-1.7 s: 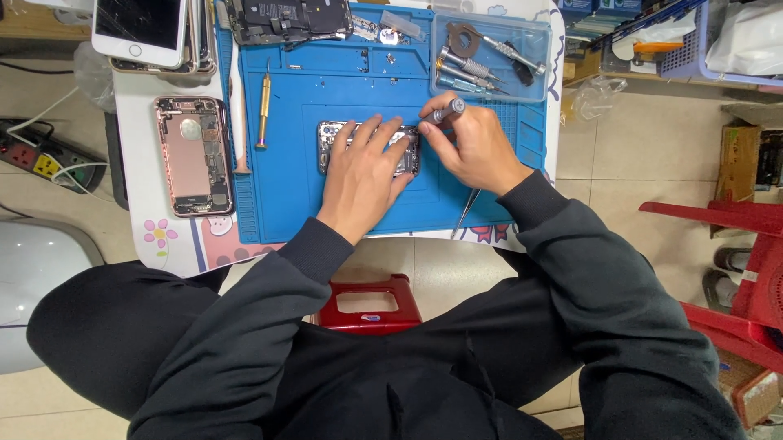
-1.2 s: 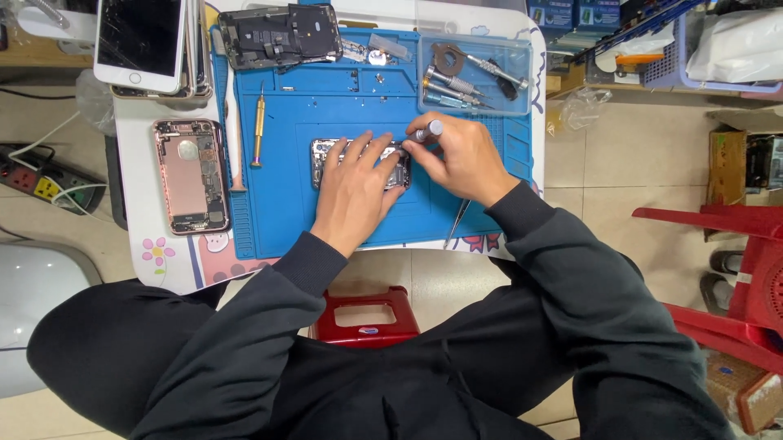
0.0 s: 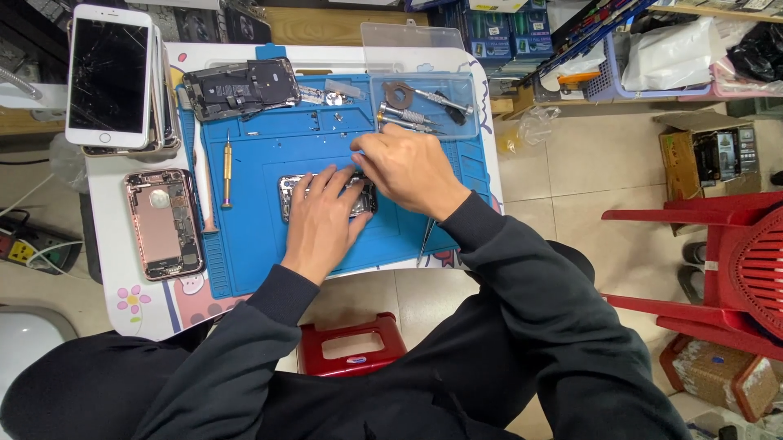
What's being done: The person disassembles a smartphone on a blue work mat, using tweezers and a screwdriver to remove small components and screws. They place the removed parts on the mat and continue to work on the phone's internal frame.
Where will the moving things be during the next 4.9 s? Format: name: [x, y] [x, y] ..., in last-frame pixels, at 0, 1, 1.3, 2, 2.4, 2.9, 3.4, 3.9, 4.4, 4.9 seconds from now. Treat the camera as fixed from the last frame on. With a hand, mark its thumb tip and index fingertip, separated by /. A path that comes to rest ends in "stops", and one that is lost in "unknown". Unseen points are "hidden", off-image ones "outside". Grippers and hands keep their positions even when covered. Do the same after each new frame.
silver precision screwdriver with gray grip: [371, 144] [376, 129] [379, 123] [380, 120] [447, 111] [442, 114] stops
left hand: [367, 215]/[361, 186] [368, 214]/[361, 186] [367, 215]/[361, 186] [368, 213]/[359, 186] [369, 210]/[360, 184] [371, 212]/[362, 177] [369, 214]/[363, 178] [370, 223]/[362, 223] [314, 254]/[299, 289] [298, 266]/[289, 301]
right hand: [359, 154]/[359, 149] [362, 151]/[363, 152] [363, 149]/[364, 147] [366, 153]/[360, 143] [450, 107]/[448, 103] [451, 115]/[449, 109] [449, 129]/[446, 121] [496, 242]/[501, 265] [516, 222]/[495, 245] [508, 212]/[510, 243]

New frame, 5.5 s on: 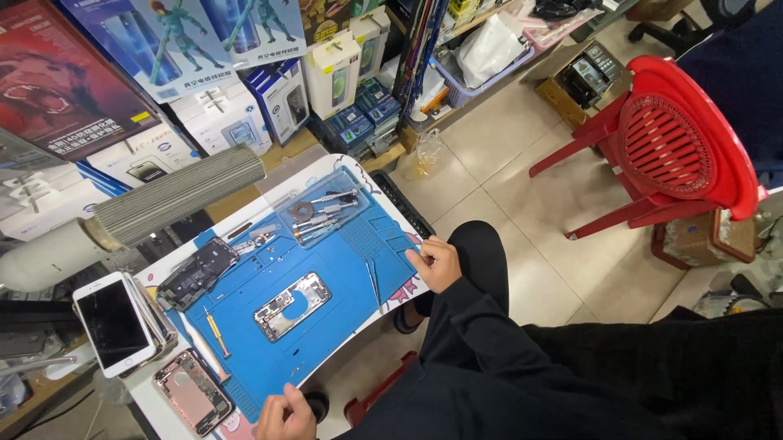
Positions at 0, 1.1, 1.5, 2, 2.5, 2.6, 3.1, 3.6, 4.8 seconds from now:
curved metal tweezers: [373, 282] [373, 282] [380, 290] [386, 289] [388, 278] [395, 281] [424, 262] [476, 271] [448, 278]
left hand: [286, 383]/[296, 416] outside outside outside outside outside outside outside unknown
right hand: [408, 249]/[434, 264] [380, 282]/[380, 272] [372, 288]/[373, 279] [383, 281]/[379, 280] [391, 273]/[387, 279] [392, 272]/[392, 282] [408, 266]/[421, 279] [458, 263]/[472, 272] [426, 269]/[443, 278]

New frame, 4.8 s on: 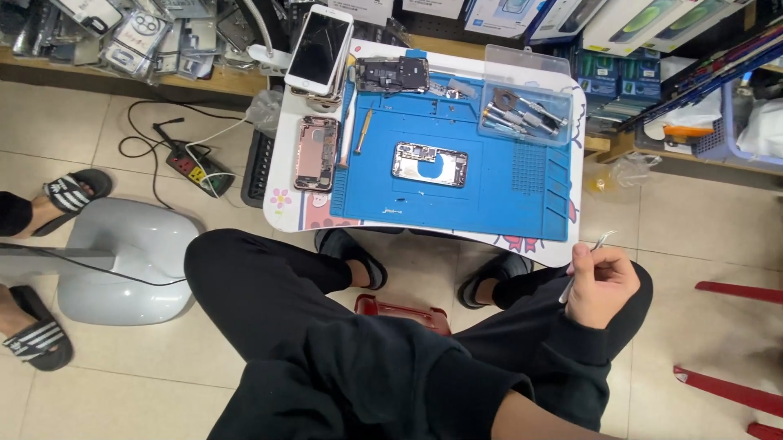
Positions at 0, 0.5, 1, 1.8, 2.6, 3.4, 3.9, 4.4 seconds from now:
silver precision screwdriver with gray grip: [533, 120] [533, 120] [533, 120] [533, 120] [533, 120] [529, 122] [554, 113] [559, 114]
curved metal tweezers: [585, 268] [576, 266] [586, 275] [546, 177] [529, 195] stops
right hand: [578, 237]/[584, 261] [570, 235]/[576, 261] [580, 250]/[586, 270] [543, 184]/[542, 184] [530, 180]/[532, 177] [534, 127]/[537, 123] [554, 118]/[559, 112] [558, 119]/[561, 109]

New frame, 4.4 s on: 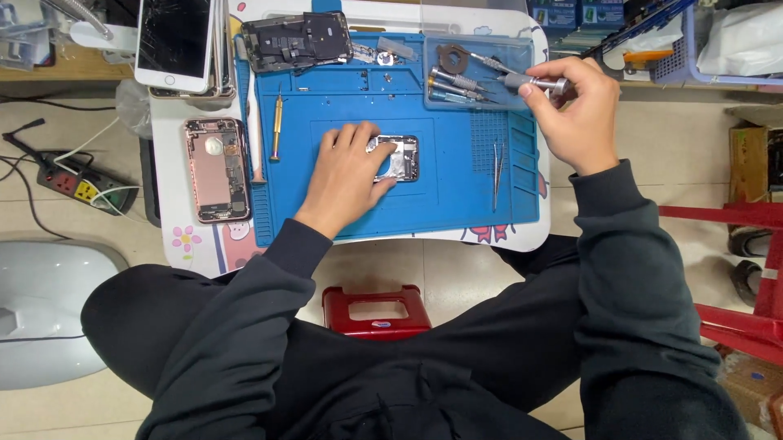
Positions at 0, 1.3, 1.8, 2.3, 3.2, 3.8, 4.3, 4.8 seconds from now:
silver precision screwdriver with gray grip: [529, 83] [502, 72] [493, 85] stops
curved metal tweezers: [497, 175] [497, 175] [497, 175] [497, 175] [455, 179] [425, 203] [416, 213] [376, 216]
left hand: [393, 179]/[391, 146] [394, 178]/[393, 153] [392, 178]/[402, 153] [391, 178]/[395, 158] [365, 161]/[373, 140] [338, 173]/[336, 167] stops
right hand: [525, 85]/[529, 72] [506, 70]/[510, 71] [497, 90]/[500, 83] [506, 144]/[508, 145] [461, 178]/[450, 179] [416, 207]/[410, 203] [393, 217]/[389, 213] [362, 218]/[356, 213]

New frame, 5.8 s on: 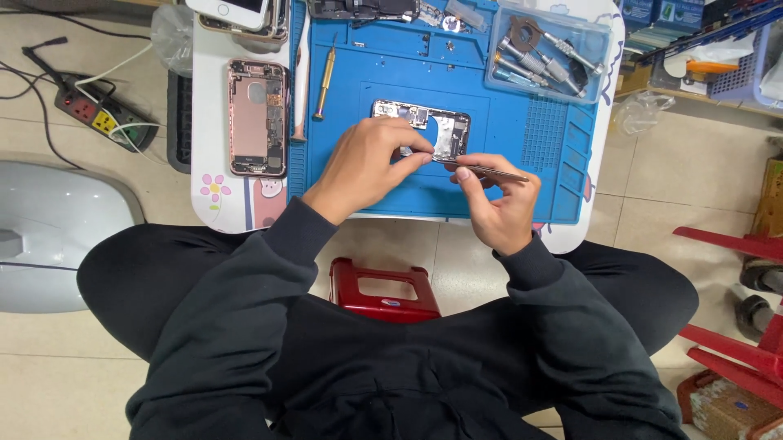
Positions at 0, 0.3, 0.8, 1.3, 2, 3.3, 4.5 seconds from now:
curved metal tweezers: [485, 171] [489, 170] [490, 173] [532, 160] [535, 157] [525, 160] [521, 152]
tiny dark phone component: [433, 158] [440, 157] [442, 157] [464, 139] [471, 142] [470, 154] [468, 151]
left hand: [424, 155]/[430, 153] [431, 154]/[437, 153] [431, 153]/[441, 150] [458, 140]/[465, 127] [466, 145]/[474, 133] [471, 169]/[484, 142] [439, 159]/[446, 150]
right hand: [459, 165]/[454, 162] [466, 164]/[459, 160] [467, 165]/[462, 160] [512, 160]/[507, 154] [520, 154]/[512, 152] [507, 158]/[501, 155] [500, 149]/[495, 147]

